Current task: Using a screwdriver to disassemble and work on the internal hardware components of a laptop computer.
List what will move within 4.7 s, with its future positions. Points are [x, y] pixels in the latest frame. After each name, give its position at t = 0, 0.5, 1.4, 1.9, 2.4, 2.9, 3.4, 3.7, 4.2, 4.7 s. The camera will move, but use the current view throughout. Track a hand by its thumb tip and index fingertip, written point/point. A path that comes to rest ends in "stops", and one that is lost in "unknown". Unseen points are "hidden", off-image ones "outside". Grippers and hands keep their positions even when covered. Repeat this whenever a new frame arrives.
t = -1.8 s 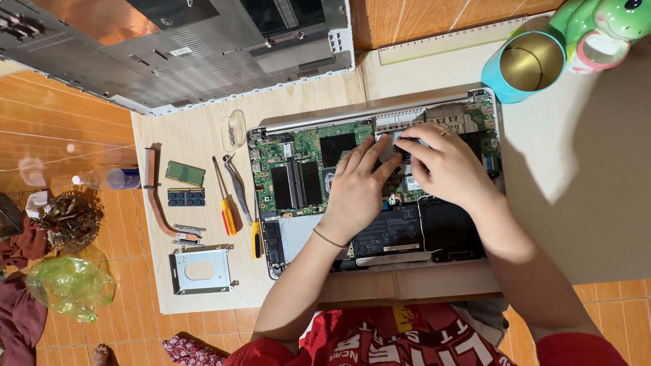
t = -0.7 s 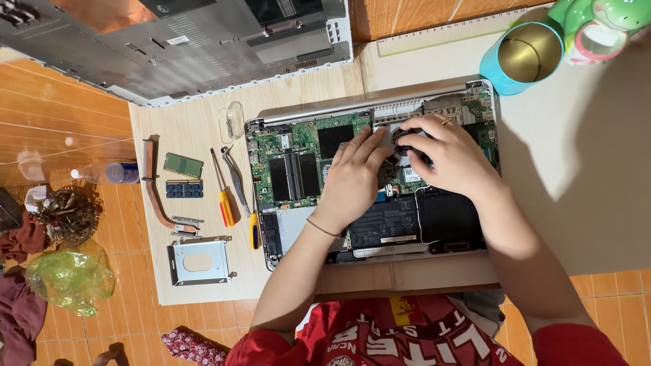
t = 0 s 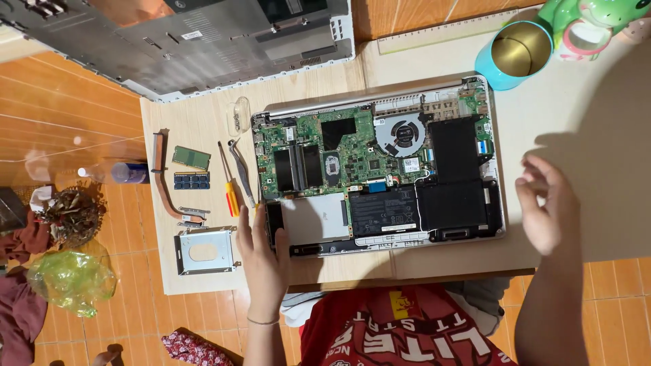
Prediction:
opened laptop with exposed motherboard: [376, 169] [383, 166] [382, 167] [387, 172] [392, 177] stops
yellow and dark blue screwdriver: [258, 206] [258, 206] [258, 206] [258, 206] [258, 206] [258, 206] [258, 206] [258, 206] [257, 187] [258, 187]
left hand: [281, 231]/[262, 207] [288, 230]/[270, 209] [305, 218]/[275, 197] [312, 225]/[285, 203] [347, 219]/[332, 191] [375, 185]/[381, 149] [370, 184]/[379, 153] [281, 192]/[277, 180] [259, 188]/[250, 182] [264, 192]/[255, 187]
right hand: [518, 183]/[527, 160] [492, 195]/[507, 170] [483, 197]/[511, 172] [486, 207]/[510, 182] [432, 157]/[425, 139] [405, 161]/[403, 126] [405, 163]/[404, 122] [403, 164]/[403, 121] [405, 163]/[405, 122] [497, 89]/[559, 32]

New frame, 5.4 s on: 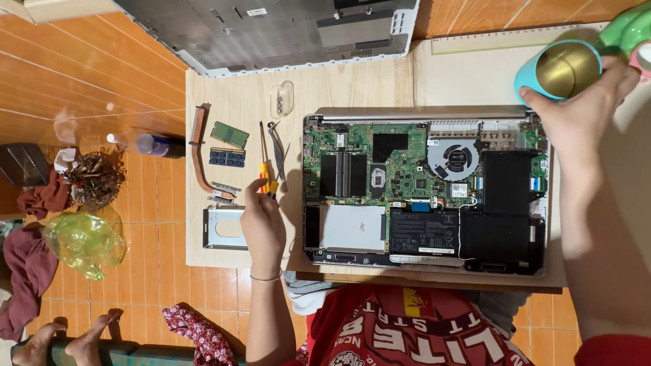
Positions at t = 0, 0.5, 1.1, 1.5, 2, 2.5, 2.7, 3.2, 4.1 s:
teal tin can with gold interior: [559, 74] [489, 106] [507, 136] [501, 147] [495, 153] [495, 156] [493, 156] stops
red and yellow screwdriver: [264, 167] [267, 166] [255, 168] [399, 170] [426, 187] [433, 191] stops
yellow and dark blue screwdriver: [274, 186] [292, 169] [300, 173] stops
left hand: [266, 196]/[265, 182] [293, 169]/[283, 167] [256, 175]/[253, 164] [400, 176]/[388, 169] [428, 199]/[417, 185] [437, 199]/[424, 192] [436, 197]/[424, 192] [437, 198]/[426, 190] [441, 203]/[431, 192]
right hand: [535, 101]/[593, 69] [465, 143]/[521, 80] [474, 161]/[541, 118] [473, 170]/[528, 132] [472, 176]/[518, 144] [470, 178]/[516, 147] [469, 179]/[514, 148] [468, 180]/[510, 147] [467, 183]/[506, 148]

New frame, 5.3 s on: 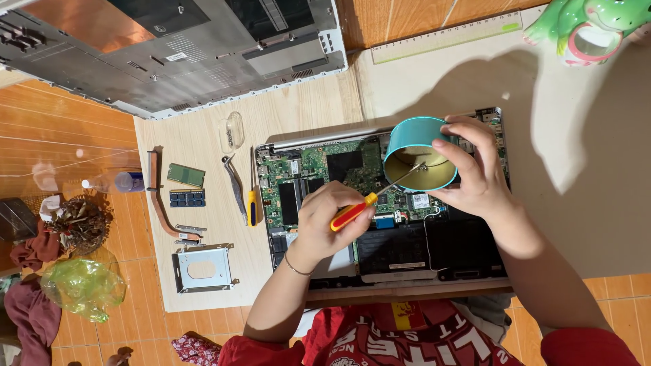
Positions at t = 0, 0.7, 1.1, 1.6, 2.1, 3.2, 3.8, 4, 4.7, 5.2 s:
teal tin can with gold interior: [421, 155] [419, 156] [418, 157] [418, 157] [482, 91] [455, 62] stops
red and yellow screwdriver: [371, 198] [372, 199] [373, 199] [370, 201] [352, 197] [330, 203] [334, 204] stops
left hand: [374, 209]/[358, 202] [375, 207]/[359, 205] [376, 206]/[360, 204] [373, 207]/[357, 205] [351, 201]/[338, 198] [326, 208]/[316, 207] [333, 209]/[321, 207] stops
right hand: [416, 179]/[435, 143] [416, 181]/[431, 148] [414, 181]/[429, 148] [416, 183]/[429, 149] [449, 119]/[522, 69] [397, 181]/[391, 157] [396, 184]/[386, 172] [398, 187]/[382, 173] stops

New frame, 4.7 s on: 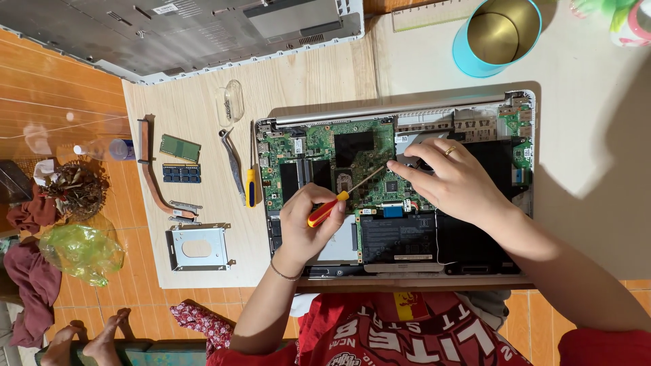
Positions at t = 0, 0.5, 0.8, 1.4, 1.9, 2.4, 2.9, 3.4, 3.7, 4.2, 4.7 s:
red and yellow screwdriver: [343, 196] [343, 192] [334, 184] [322, 181] [318, 180] [320, 184] [349, 184] [353, 178] [355, 177] hidden hidden
left hand: [343, 202]/[331, 200] [342, 200]/[330, 198] [329, 188]/[320, 189] [313, 182]/[308, 185] [309, 180]/[303, 183] [313, 188]/[306, 186] [351, 183]/[336, 183] [356, 177]/[340, 178] [357, 176]/[342, 177] [393, 166]/[391, 162] [426, 176]/[424, 157]
right hand: [415, 180]/[393, 166] [413, 181]/[394, 164] [412, 180]/[393, 162] [410, 179]/[388, 166] [397, 184]/[389, 168] [396, 180]/[389, 170] [402, 175]/[392, 164] [402, 176]/[392, 163] [403, 176]/[393, 162] [411, 181]/[405, 170] [410, 180]/[409, 159]

